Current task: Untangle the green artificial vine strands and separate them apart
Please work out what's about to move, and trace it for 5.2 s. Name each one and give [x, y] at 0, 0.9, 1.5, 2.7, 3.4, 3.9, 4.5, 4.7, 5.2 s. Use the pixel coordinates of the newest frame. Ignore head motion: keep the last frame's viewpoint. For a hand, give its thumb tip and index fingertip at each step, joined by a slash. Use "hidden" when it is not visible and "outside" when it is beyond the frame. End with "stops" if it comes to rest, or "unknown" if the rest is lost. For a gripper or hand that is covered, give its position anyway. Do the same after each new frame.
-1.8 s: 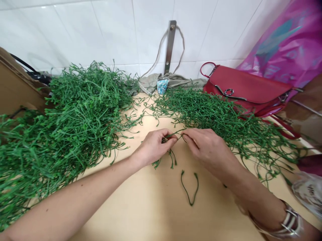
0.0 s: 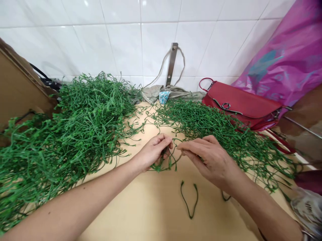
small tangled bunch of green vine strands: [168, 157] [172, 156] [170, 154] [171, 154] [177, 155] [177, 157] [180, 157] [182, 159] [180, 156]
left hand: [176, 136]/[171, 146] [186, 151]/[176, 147] [176, 137]/[169, 142] [171, 139]/[173, 139] [180, 144]/[178, 138] [179, 146]/[176, 147] [180, 150]/[177, 154] [182, 149]/[176, 153] [182, 143]/[175, 149]
right hand: [186, 149]/[177, 149] [183, 147]/[178, 150] [184, 146]/[185, 153] [239, 121]/[248, 107] [181, 146]/[179, 150] [179, 144]/[179, 150] [196, 141]/[194, 144] [212, 129]/[211, 132] [196, 134]/[194, 136]

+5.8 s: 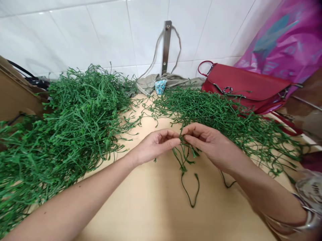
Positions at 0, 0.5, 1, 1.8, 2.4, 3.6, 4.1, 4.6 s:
small tangled bunch of green vine strands: [183, 149] [185, 149] [179, 150] [177, 148] [178, 144] [176, 149] [178, 150] [172, 142]
left hand: [182, 140]/[179, 142] [187, 145]/[180, 145] [181, 140]/[176, 144] [180, 134]/[172, 137] [176, 134]/[172, 137] [181, 135]/[173, 138] [184, 135]/[177, 140] [174, 131]/[171, 128]
right hand: [183, 136]/[182, 137] [182, 139]/[184, 143] [182, 141]/[183, 143] [176, 137]/[177, 141] [183, 141]/[187, 141] [178, 139]/[179, 146] [188, 129]/[192, 139] [234, 111]/[210, 108]

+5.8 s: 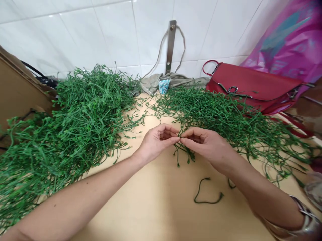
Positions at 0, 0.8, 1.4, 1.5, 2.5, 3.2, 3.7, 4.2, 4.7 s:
small tangled bunch of green vine strands: [182, 146] [180, 148] [175, 141] [176, 141] [176, 138] [173, 140] [175, 143] [180, 143] [177, 143]
left hand: [182, 140]/[177, 133] [182, 140]/[184, 138] [185, 135]/[178, 137] [184, 134]/[178, 138] [178, 129]/[171, 135] [170, 128]/[177, 128] [176, 127]/[178, 125] [181, 135]/[182, 128] [180, 135]/[181, 130]
right hand: [178, 138]/[180, 142] [218, 114]/[216, 114] [181, 133]/[183, 133] [180, 134]/[182, 135] [219, 113]/[214, 107] unknown

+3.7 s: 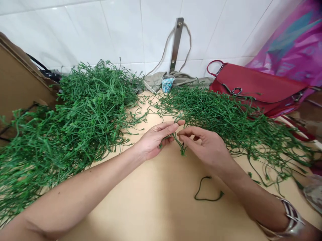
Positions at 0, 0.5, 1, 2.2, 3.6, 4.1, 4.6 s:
left hand: [181, 125]/[181, 123] [185, 133]/[186, 126] [184, 133]/[184, 129] [190, 136]/[183, 135] [175, 119]/[173, 124] [145, 79]/[147, 86] [210, 134]/[196, 108]
right hand: [181, 134]/[178, 136] [182, 135]/[181, 141] [181, 133]/[184, 141] [181, 138]/[188, 149] unknown

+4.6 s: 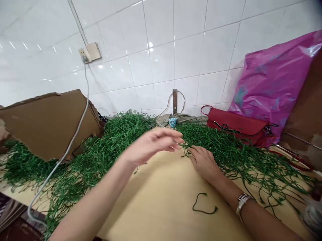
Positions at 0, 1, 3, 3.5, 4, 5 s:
left hand: [180, 147]/[177, 137] [165, 144]/[162, 140] [163, 134]/[164, 131] [167, 137]/[166, 136] [161, 133]/[159, 132] [180, 141]/[181, 141]

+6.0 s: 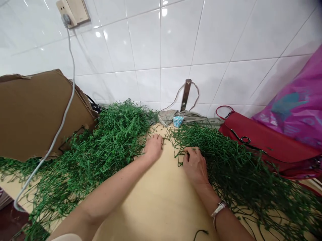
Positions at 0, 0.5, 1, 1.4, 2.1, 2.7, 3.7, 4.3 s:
small tangled bunch of green vine strands: hidden hidden hidden hidden hidden [176, 111] [175, 115] [192, 110]
loose green vine strand: hidden [173, 161] [174, 162] [174, 179] hidden hidden hidden hidden
left hand: [159, 144]/[163, 142] [177, 196]/[177, 185] [179, 180]/[180, 179] [170, 171]/[172, 164] [138, 127]/[135, 120] [171, 97]/[175, 93] [177, 108]/[180, 107] [189, 118]/[193, 108]
right hand: [187, 154]/[183, 152] [190, 154]/[183, 152] [186, 153]/[181, 153] [173, 156]/[169, 153] [159, 165]/[155, 159] [206, 117]/[200, 113] [188, 120]/[182, 124] [208, 100]/[212, 107]

